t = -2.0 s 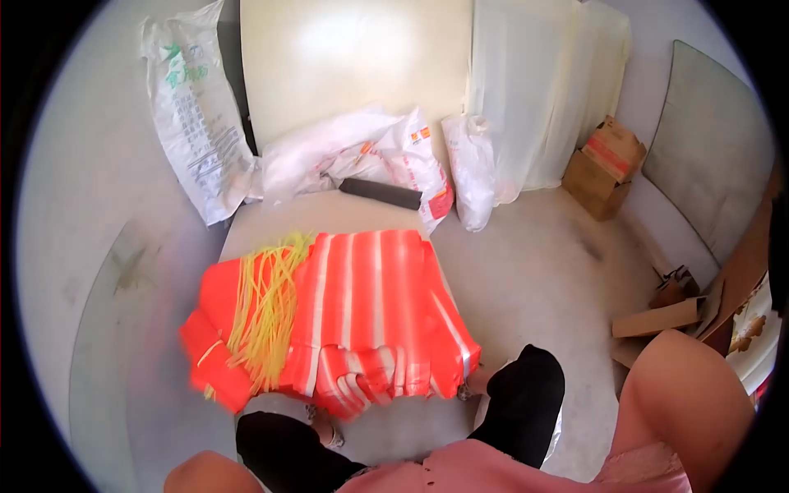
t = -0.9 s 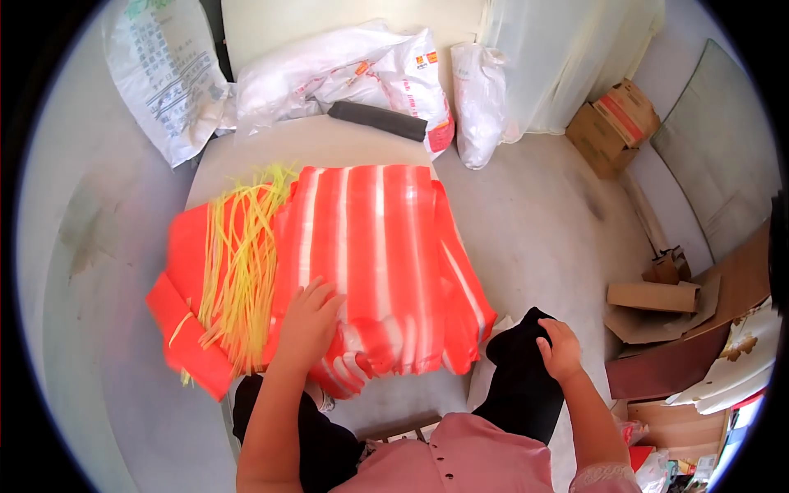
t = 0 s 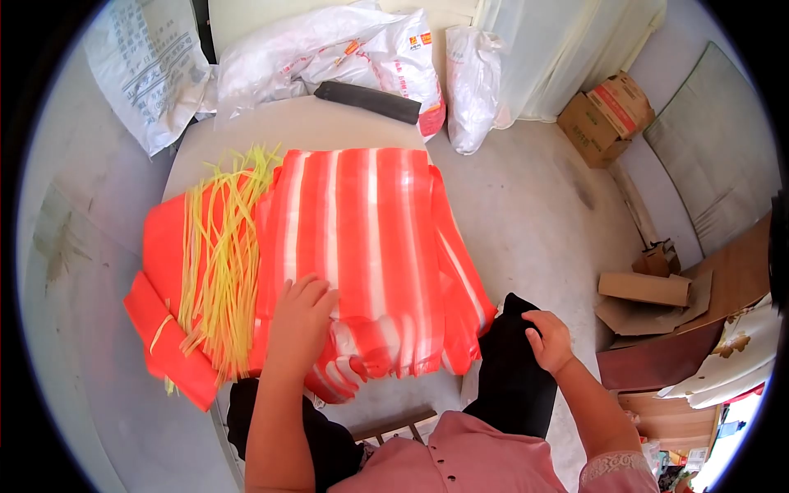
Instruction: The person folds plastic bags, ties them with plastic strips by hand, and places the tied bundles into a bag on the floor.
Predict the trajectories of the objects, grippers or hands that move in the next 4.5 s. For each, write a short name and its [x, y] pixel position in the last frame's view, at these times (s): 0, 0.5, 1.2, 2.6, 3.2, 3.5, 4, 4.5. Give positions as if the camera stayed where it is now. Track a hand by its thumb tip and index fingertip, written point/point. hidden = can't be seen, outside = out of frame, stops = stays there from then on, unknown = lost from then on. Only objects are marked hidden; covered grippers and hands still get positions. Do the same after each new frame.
left hand: [324, 310]/[331, 293] [315, 304]/[328, 279] [339, 310]/[356, 288] [276, 318]/[275, 300] [304, 332]/[284, 299] [320, 358]/[300, 315] [310, 363]/[298, 319] [314, 361]/[320, 336]
right hand: [528, 331]/[526, 317] [528, 330]/[526, 317] [523, 330]/[521, 318] [512, 328]/[511, 318] [500, 327]/[499, 315] [461, 356]/[455, 338] [391, 356]/[376, 326] [360, 395]/[343, 376]

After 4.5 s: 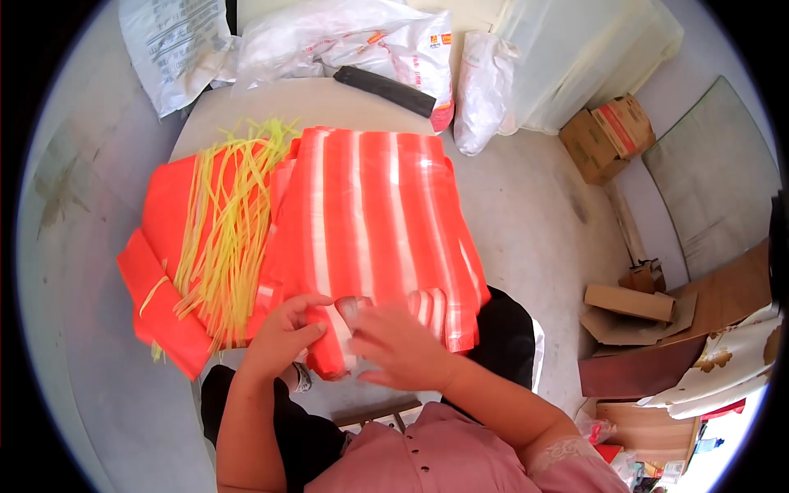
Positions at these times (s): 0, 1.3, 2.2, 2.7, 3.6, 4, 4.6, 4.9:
left hand: [322, 328]/[330, 304] [325, 272]/[323, 262] [363, 298]/[382, 285] [372, 299]/[380, 282] [374, 275]/[370, 273] [370, 297]/[374, 285] [355, 316]/[370, 304] [361, 314]/[370, 303]
right hand: [366, 367]/[354, 344] [396, 273]/[396, 256] [408, 312]/[403, 305] [404, 287]/[402, 280] [463, 252]/[466, 237] [463, 316]/[474, 280] [419, 280]/[406, 277] [408, 277]/[396, 262]

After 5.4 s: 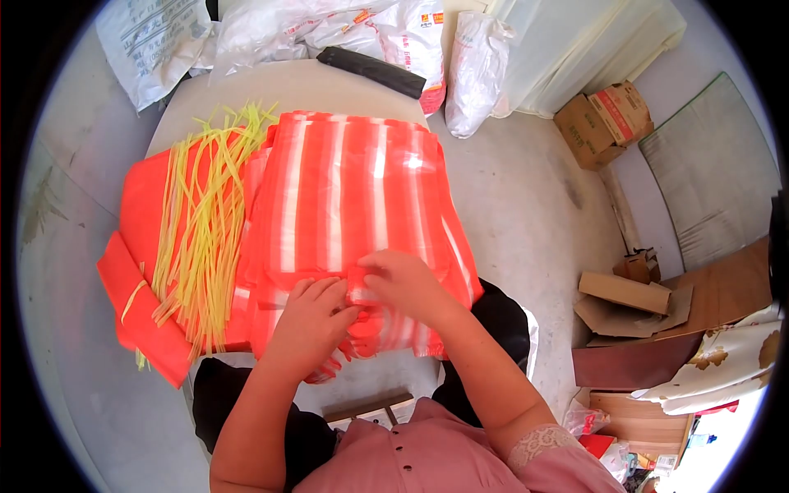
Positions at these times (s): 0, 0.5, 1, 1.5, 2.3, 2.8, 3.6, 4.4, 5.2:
red-and-white striped plastic bags: [354, 212] [354, 210] [353, 211] [355, 210] [354, 209] [349, 215] [348, 241] [350, 247] [367, 275]
left hand: [343, 321]/[351, 311] [341, 320]/[359, 310] [348, 303]/[353, 289] [350, 282]/[347, 272] [336, 296]/[346, 272] [297, 291]/[299, 278] [283, 288]/[274, 292] [278, 320]/[276, 292] [274, 294]/[275, 293]
right hand: [368, 278]/[362, 263] [364, 279]/[358, 265] [364, 277]/[355, 267] [375, 309]/[368, 294] [377, 291]/[366, 277] [388, 287]/[380, 277] [399, 271]/[395, 250] [434, 307]/[424, 282] [453, 277]/[441, 269]

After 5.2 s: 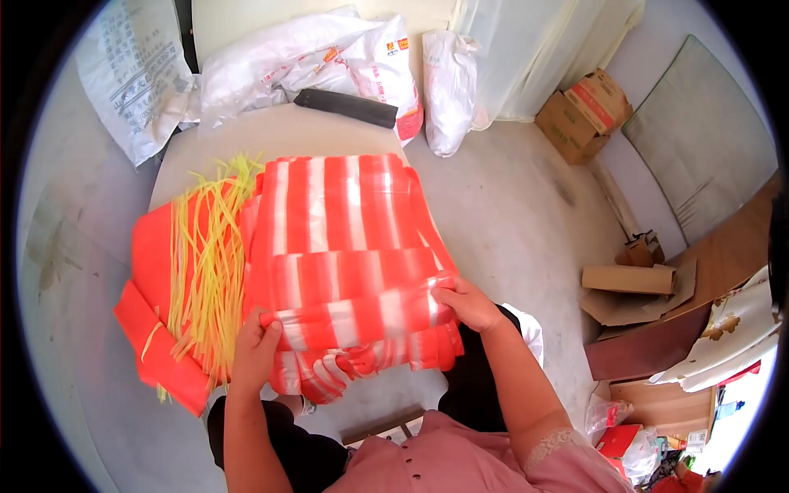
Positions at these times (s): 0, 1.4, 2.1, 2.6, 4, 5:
left hand: [276, 324]/[277, 323] [283, 331]/[266, 305] [287, 341]/[267, 310] [299, 350]/[275, 315] [338, 353]/[333, 304] [329, 322]/[329, 282]
right hand: [436, 292]/[425, 287] [442, 293]/[448, 275] [441, 310]/[443, 297] [441, 308]/[442, 292] [385, 343]/[372, 295] [371, 316]/[353, 277]

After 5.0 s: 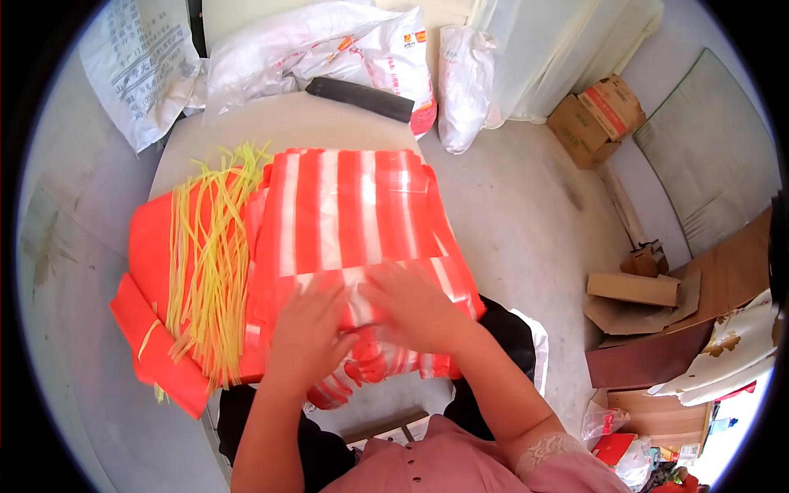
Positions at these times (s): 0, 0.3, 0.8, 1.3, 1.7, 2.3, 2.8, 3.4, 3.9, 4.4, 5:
left hand: [340, 330]/[343, 289] [341, 323]/[351, 286] [320, 324]/[326, 298] [329, 349]/[312, 312] [346, 341]/[331, 285] [326, 339]/[336, 296] [328, 338]/[342, 299] [348, 345]/[342, 302] [363, 389]/[369, 341] [243, 323]/[236, 322] [275, 326]/[274, 327]
right hand: [385, 325]/[367, 283] [383, 321]/[367, 285] [434, 290]/[422, 272] [386, 336]/[378, 319] [369, 348]/[358, 335] [359, 312]/[358, 302] [393, 230]/[392, 206] [382, 304]/[386, 261] [350, 305]/[364, 249] [354, 304]/[376, 239] [347, 294]/[378, 245]

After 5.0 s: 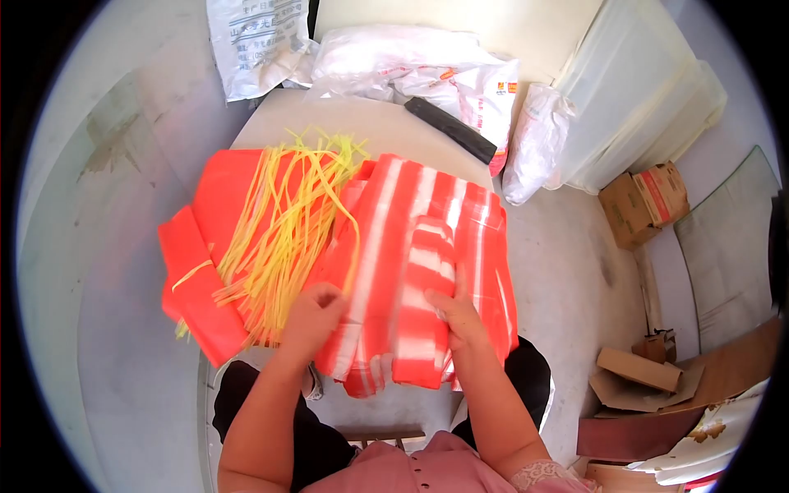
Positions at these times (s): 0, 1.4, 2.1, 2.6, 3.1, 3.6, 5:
red-and-white striped plastic bags: [425, 299] [445, 305] [471, 305] [472, 315] [480, 299] [478, 316] [476, 310]
yellow plastic strip: [355, 234] [474, 314] [504, 306] [462, 271] [458, 276] [471, 298] [466, 296]
left hand: [346, 302]/[343, 303] [428, 324]/[419, 285] [464, 332]/[448, 292] [447, 331]/[448, 304] [444, 319]/[444, 313] [461, 310]/[471, 289] [456, 293]/[450, 290]
right hand: [423, 293]/[453, 261] [517, 320]/[517, 319] [512, 306]/[499, 299] [469, 299]/[461, 284] [464, 310]/[458, 294] [467, 307]/[467, 304] [484, 302]/[485, 286]

